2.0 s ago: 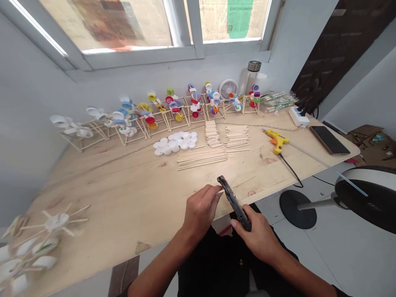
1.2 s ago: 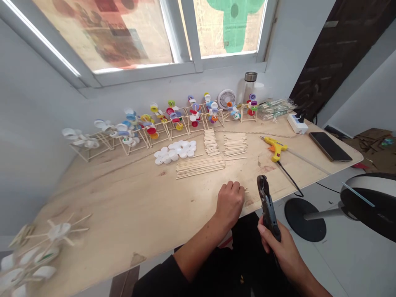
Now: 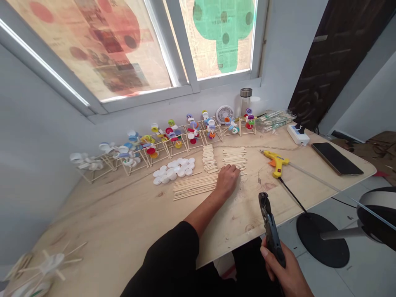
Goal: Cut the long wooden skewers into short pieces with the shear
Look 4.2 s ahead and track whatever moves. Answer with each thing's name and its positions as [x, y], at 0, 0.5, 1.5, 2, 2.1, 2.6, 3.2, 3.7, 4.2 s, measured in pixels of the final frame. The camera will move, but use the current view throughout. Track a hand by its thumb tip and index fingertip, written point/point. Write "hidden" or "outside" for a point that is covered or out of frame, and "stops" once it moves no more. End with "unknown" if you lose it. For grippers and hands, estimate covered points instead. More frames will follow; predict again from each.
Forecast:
black hand shear: [271, 229] [273, 233] [275, 234] [254, 238] [254, 240] [251, 239] stops
long wooden skewer: hidden hidden hidden hidden hidden [184, 185] [167, 203] [168, 201] [160, 210]
left hand: [237, 174]/[238, 176] [237, 174]/[239, 175] [229, 172]/[232, 173] [187, 198]/[190, 201] [188, 197]/[190, 200] [178, 202]/[180, 203] [172, 214]/[174, 211] [170, 217]/[170, 214] [166, 219]/[172, 214]
right hand: [262, 244]/[264, 253] [263, 250]/[264, 256] [264, 251]/[266, 257] [244, 259]/[249, 264] [243, 262]/[248, 265] [239, 262]/[245, 263] [237, 267]/[240, 266] stops

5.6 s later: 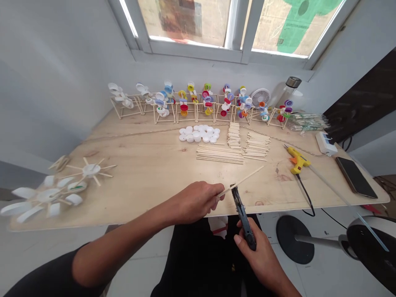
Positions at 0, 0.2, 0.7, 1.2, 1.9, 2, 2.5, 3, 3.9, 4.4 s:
long wooden skewer: [241, 181] [245, 188] [237, 195] [233, 194] [236, 192] [237, 192] [245, 193] [249, 192] stops
short wooden stick piece: hidden hidden [225, 199] [226, 196] [231, 192] [231, 192] [235, 192] stops
left hand: [218, 201]/[217, 209] [220, 203]/[222, 211] [218, 205]/[223, 210] [215, 201]/[222, 207] [221, 198]/[228, 203] [223, 198]/[230, 202] [228, 198]/[235, 203] [234, 196]/[237, 202] stops
right hand: [238, 237]/[236, 231] [237, 237]/[236, 231] [236, 235]/[235, 229] [234, 233]/[237, 238] [234, 227]/[237, 234] stops

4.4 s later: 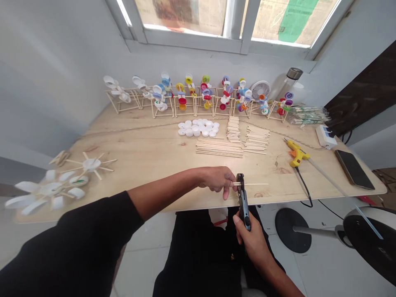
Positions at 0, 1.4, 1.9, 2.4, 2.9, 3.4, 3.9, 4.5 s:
black hand shear: [243, 201] [242, 201] [242, 201] [242, 201] [245, 208] [248, 216] [243, 212] [238, 208]
long wooden skewer: [249, 184] [250, 183] [250, 182] [251, 182] [255, 188] [261, 197] [255, 192] [248, 187]
short wooden stick piece: [236, 183] [236, 183] [234, 183] [236, 183] [242, 195] [243, 209] [236, 200] [226, 189]
left hand: [232, 190]/[236, 194] [237, 187]/[236, 194] [233, 186]/[236, 194] [233, 185]/[235, 187] [233, 194]/[237, 193] [235, 205]/[243, 200] [229, 199]/[237, 197] [231, 194]/[225, 204]
right hand: [234, 217]/[235, 223] [233, 217]/[234, 222] [234, 216]/[236, 221] [235, 215]/[239, 223] [239, 225]/[240, 229] [243, 234]/[247, 240] [239, 232]/[242, 233] [236, 224]/[238, 225]

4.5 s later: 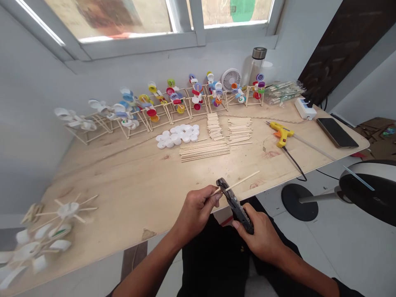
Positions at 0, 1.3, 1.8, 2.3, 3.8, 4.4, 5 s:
left hand: [221, 196]/[218, 208] [217, 194]/[223, 189] [220, 194]/[219, 205] [219, 195]/[223, 193] [219, 194]/[221, 197] [218, 193]/[221, 195] [217, 192]/[220, 191]

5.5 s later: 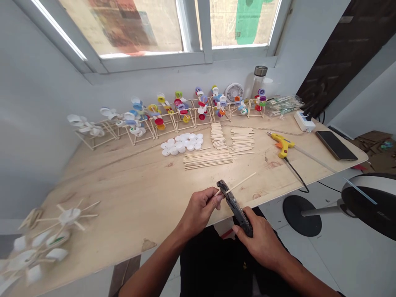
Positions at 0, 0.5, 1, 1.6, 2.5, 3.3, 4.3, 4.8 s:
black hand shear: [235, 208] [234, 204] [260, 201] [262, 202] [266, 201] hidden hidden hidden
long wooden skewer: [237, 185] [232, 176] [229, 170] [231, 161] [249, 152] [251, 148] hidden hidden
left hand: [223, 196]/[219, 210] [219, 194]/[218, 202] [226, 172]/[227, 177] [229, 171]/[228, 173] [247, 151]/[244, 153] [245, 147]/[245, 147] [205, 152]/[208, 153] [203, 152]/[207, 153]
right hand: [238, 228]/[242, 227] [234, 222]/[239, 224] [254, 218]/[256, 222] [257, 217]/[260, 222] [261, 212]/[261, 217] unknown

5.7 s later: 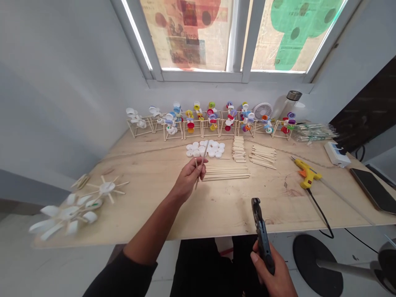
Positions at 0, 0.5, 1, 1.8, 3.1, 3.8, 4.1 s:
black hand shear: [262, 235] [262, 237] [261, 239] [260, 232] [250, 232] stops
long wooden skewer: [202, 164] [198, 173] [203, 174] [215, 172] [249, 209] stops
short wooden stick piece: [196, 163] hidden hidden hidden [232, 214] [235, 211] [235, 213]
left hand: [204, 166]/[207, 162] [205, 181]/[206, 182] [209, 185]/[213, 183] [220, 193]/[222, 195] [233, 229]/[237, 234] [240, 219]/[232, 232] [239, 221]/[231, 233]
right hand: [252, 251]/[251, 252] [251, 258]/[251, 255] [250, 259]/[251, 257] [250, 254]/[250, 250] [246, 258]/[246, 254] stops

